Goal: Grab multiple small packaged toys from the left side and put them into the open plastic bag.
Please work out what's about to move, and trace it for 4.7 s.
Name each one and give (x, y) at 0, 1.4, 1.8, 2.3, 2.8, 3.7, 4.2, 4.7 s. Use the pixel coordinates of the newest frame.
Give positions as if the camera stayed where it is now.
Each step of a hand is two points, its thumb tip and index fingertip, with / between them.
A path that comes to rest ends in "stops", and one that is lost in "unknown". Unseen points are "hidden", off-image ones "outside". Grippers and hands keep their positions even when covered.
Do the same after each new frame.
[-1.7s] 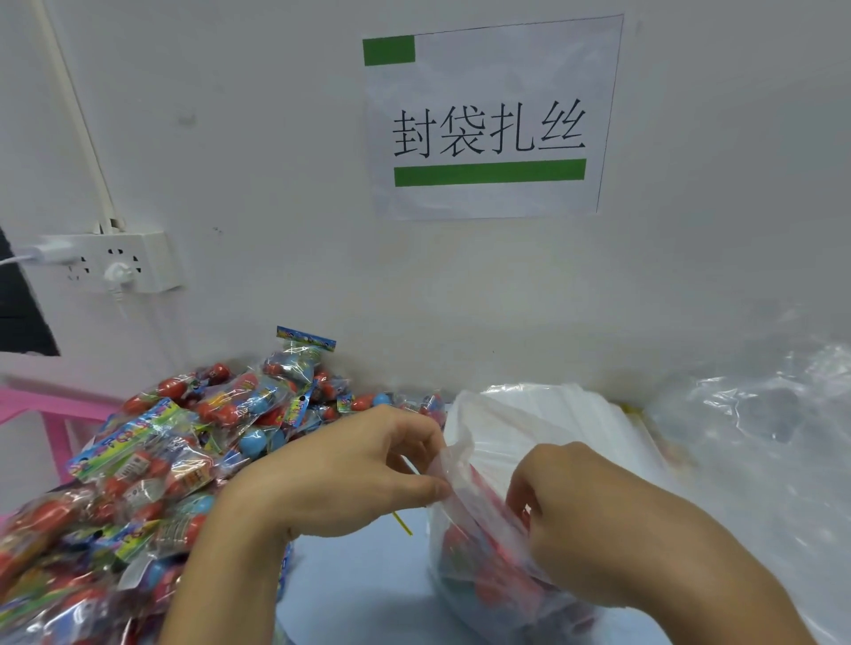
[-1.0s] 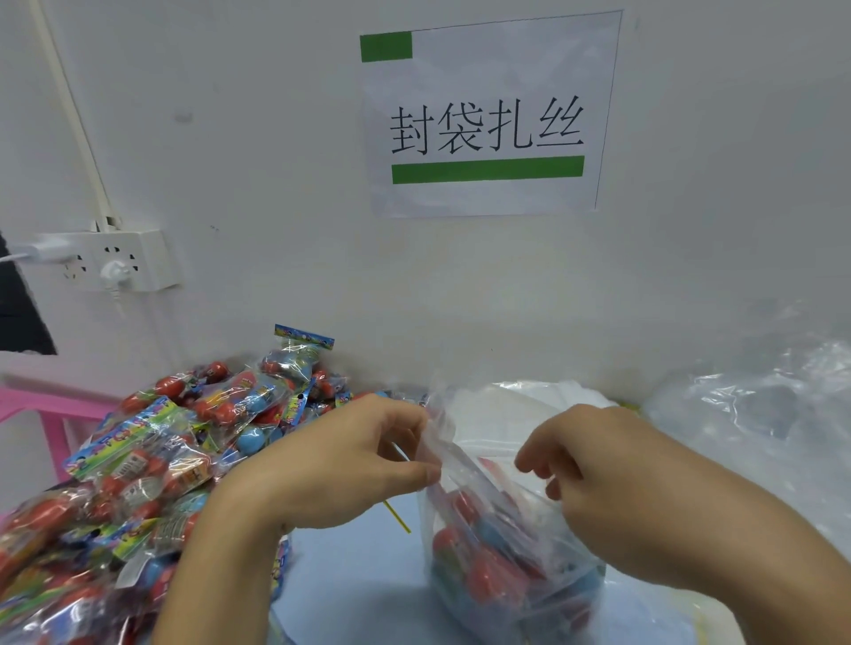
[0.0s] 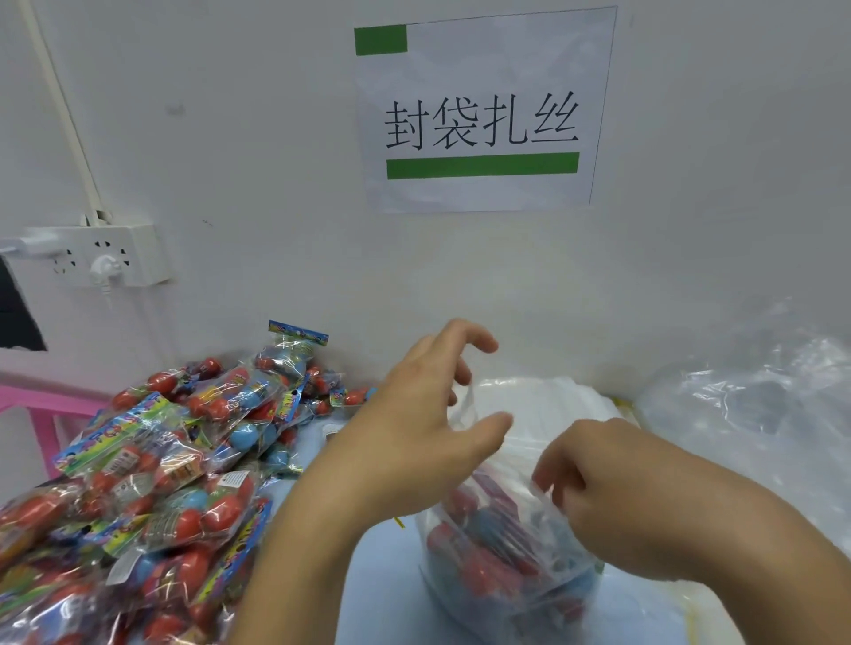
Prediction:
clear plastic bag of packaged toys: (508, 548) (531, 551) (530, 550) (532, 545) (529, 539) (519, 549) stops
left hand: (524, 413)/(513, 346) (468, 400)/(533, 373) (473, 387)/(530, 361) (454, 379)/(515, 349) (454, 382)/(518, 355) (445, 381)/(506, 360) (435, 380)/(506, 355) (447, 381)/(511, 351)
right hand: (566, 476)/(518, 472) (625, 484)/(579, 481) (593, 457)/(544, 459) (564, 434)/(496, 428) (530, 458)/(548, 495) (494, 465)/(459, 456) (501, 473)/(448, 476) (513, 468)/(503, 506)

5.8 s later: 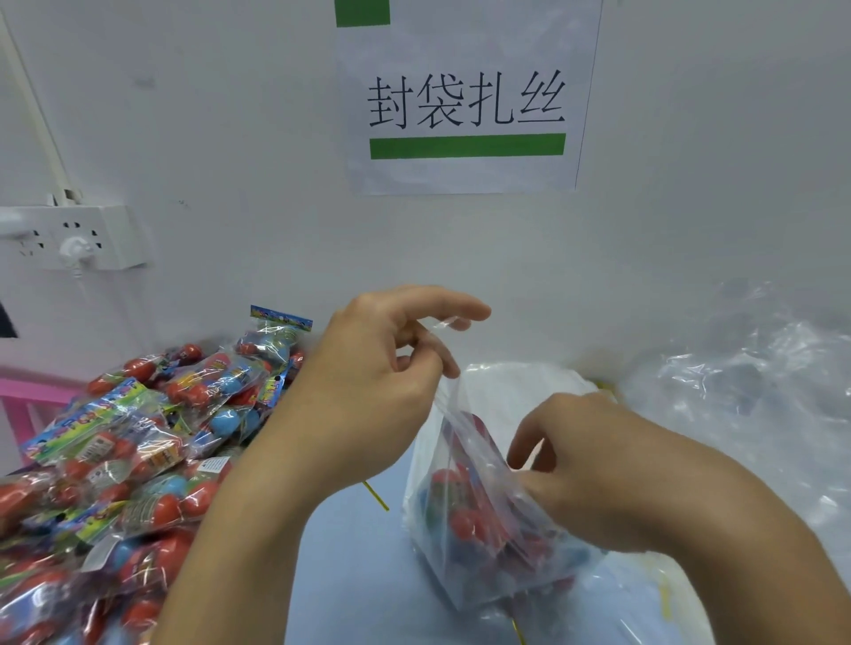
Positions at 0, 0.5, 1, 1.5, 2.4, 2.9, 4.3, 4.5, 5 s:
clear plastic bag of packaged toys: (489, 516) (493, 520) (507, 523) (511, 526) (507, 526) (508, 529) (500, 535) (502, 530) (498, 526)
left hand: (417, 348)/(496, 320) (425, 353)/(505, 331) (437, 334)/(487, 298) (427, 460)/(456, 471) (446, 452)/(462, 466) (451, 454)/(467, 464) (438, 451)/(455, 463) (435, 451)/(458, 461) (445, 447)/(462, 456)
right hand: (476, 461)/(503, 466) (499, 469)/(515, 479) (530, 448)/(531, 455) (527, 459)/(549, 479) (539, 436)/(530, 453) (500, 441)/(489, 439) (503, 502)/(483, 512) (493, 485)/(450, 472) (527, 479)/(528, 486)

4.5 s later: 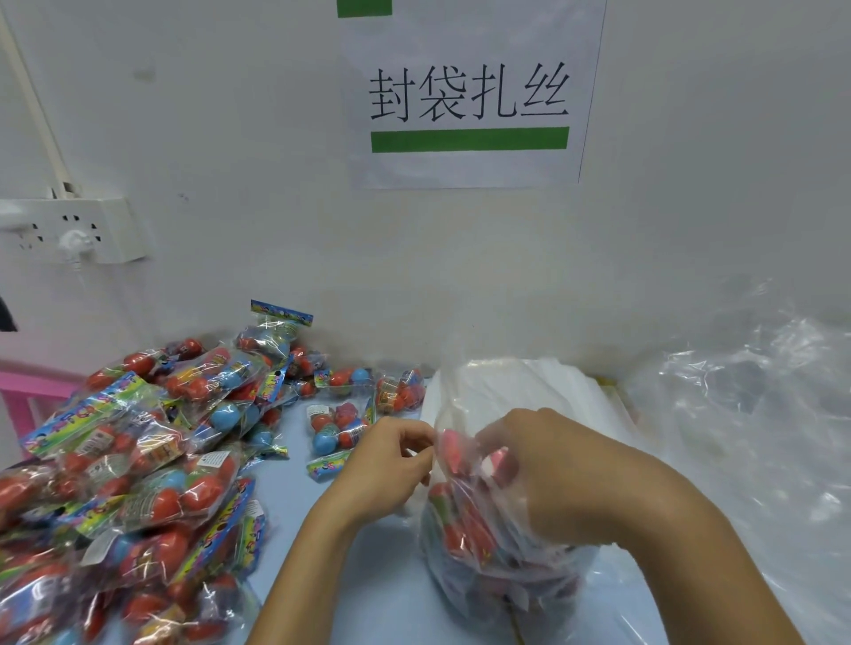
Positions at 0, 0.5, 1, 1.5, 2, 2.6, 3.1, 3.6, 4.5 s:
clear plastic bag of packaged toys: (503, 525) (499, 521) (503, 518) (503, 517) (504, 508) (490, 488) (462, 483) (501, 480) (521, 431)
left hand: (436, 447)/(459, 457) (446, 443)/(463, 451) (442, 445)/(468, 452) (447, 441)/(466, 449) (438, 352)/(451, 359) (436, 327)/(444, 358) (410, 325)/(431, 350) (451, 330)/(457, 334) (534, 399)/(494, 372)
right hand: (495, 480)/(451, 467) (528, 474)/(530, 482) (548, 461)/(546, 472) (545, 376)/(536, 409) (567, 448)/(564, 423) (593, 321)/(581, 293) (512, 460)/(514, 385) (524, 377)/(523, 395) (532, 318)/(528, 342)

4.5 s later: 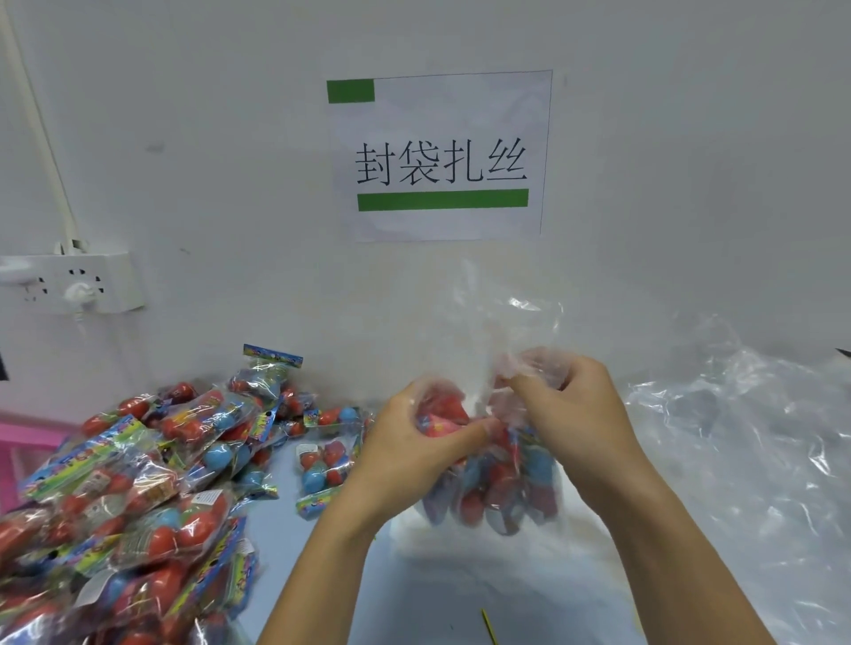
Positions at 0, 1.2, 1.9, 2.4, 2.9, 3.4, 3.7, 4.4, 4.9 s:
clear plastic bag of packaged toys: (492, 455) (519, 466) (526, 443) (494, 430) (472, 445) (491, 422) (505, 404) (462, 428) (432, 450)
left hand: (501, 425)/(467, 403) (507, 445)/(509, 416) (492, 373)/(459, 347) (462, 357)/(459, 367) (417, 316)/(490, 396) (445, 392)/(461, 392) (507, 492)/(488, 390) (402, 359)/(464, 373) unknown
right hand: (497, 354)/(495, 375) (445, 414)/(458, 440) (516, 373)/(501, 394) (510, 355)/(491, 369) (482, 350)/(475, 360) (524, 333)/(511, 365) (574, 335)/(575, 367) (491, 317)/(488, 386) (474, 347)/(463, 373)

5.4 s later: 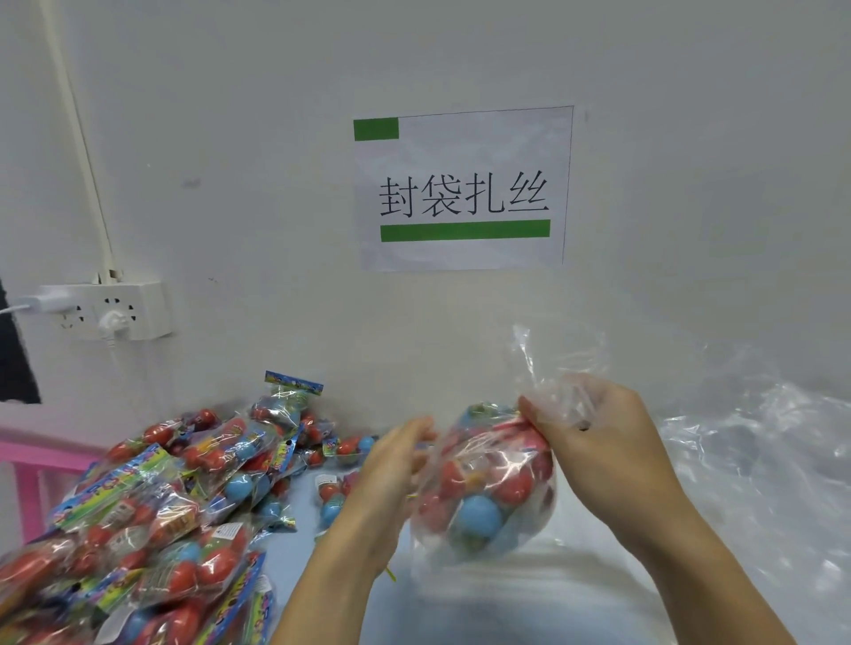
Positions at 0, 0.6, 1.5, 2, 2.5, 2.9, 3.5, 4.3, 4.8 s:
clear plastic bag of packaged toys: (485, 481) (499, 504) (488, 520) (495, 524) (511, 506) (538, 524) (523, 522) (491, 511) (492, 519)
left hand: (438, 414)/(449, 431) (517, 509)/(532, 431) (508, 505)/(524, 439) (502, 520)/(539, 461) (482, 508)/(515, 463) (482, 478)/(512, 464) (526, 419)/(545, 439) (492, 399)/(489, 430) (501, 431)/(510, 452)
right hand: (518, 394)/(533, 423) (499, 436)/(512, 444) (479, 437)/(496, 441) (499, 443)/(524, 387) (511, 440)/(534, 384) (516, 453)/(531, 383) (503, 440)/(531, 343) (481, 437)/(480, 446) (483, 440)/(480, 446)

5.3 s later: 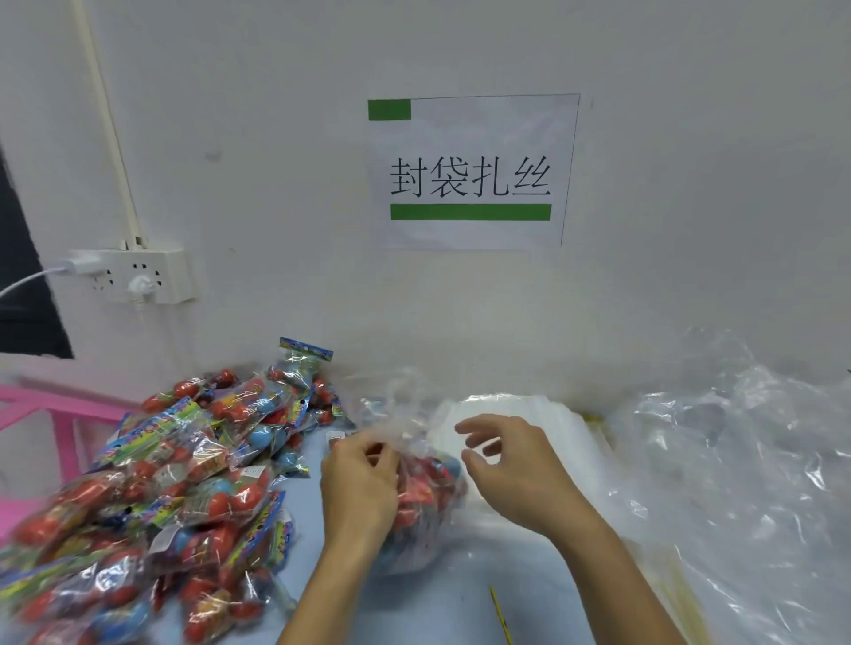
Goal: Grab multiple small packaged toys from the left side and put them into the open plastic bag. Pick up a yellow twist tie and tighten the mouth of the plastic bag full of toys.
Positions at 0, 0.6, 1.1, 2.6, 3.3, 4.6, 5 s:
clear plastic bag of packaged toys: (410, 499) (400, 526) (406, 540) (428, 565) (434, 570) (450, 578) (450, 580)
yellow twist tie: (501, 616) (501, 616) (499, 609) (434, 497) (438, 510) (449, 501) (450, 500)
left hand: (391, 445)/(407, 463) (373, 468)/(380, 500) (378, 474)/(388, 502) (426, 481)/(431, 503) (436, 488)/(442, 522) (461, 483)/(473, 483) (459, 479)/(477, 486)
right hand: (465, 447)/(452, 426) (512, 572)/(476, 551) (501, 588)/(508, 608) (415, 492)/(403, 492) (450, 514)/(423, 509) (443, 510)/(439, 502) (444, 506)/(432, 504)

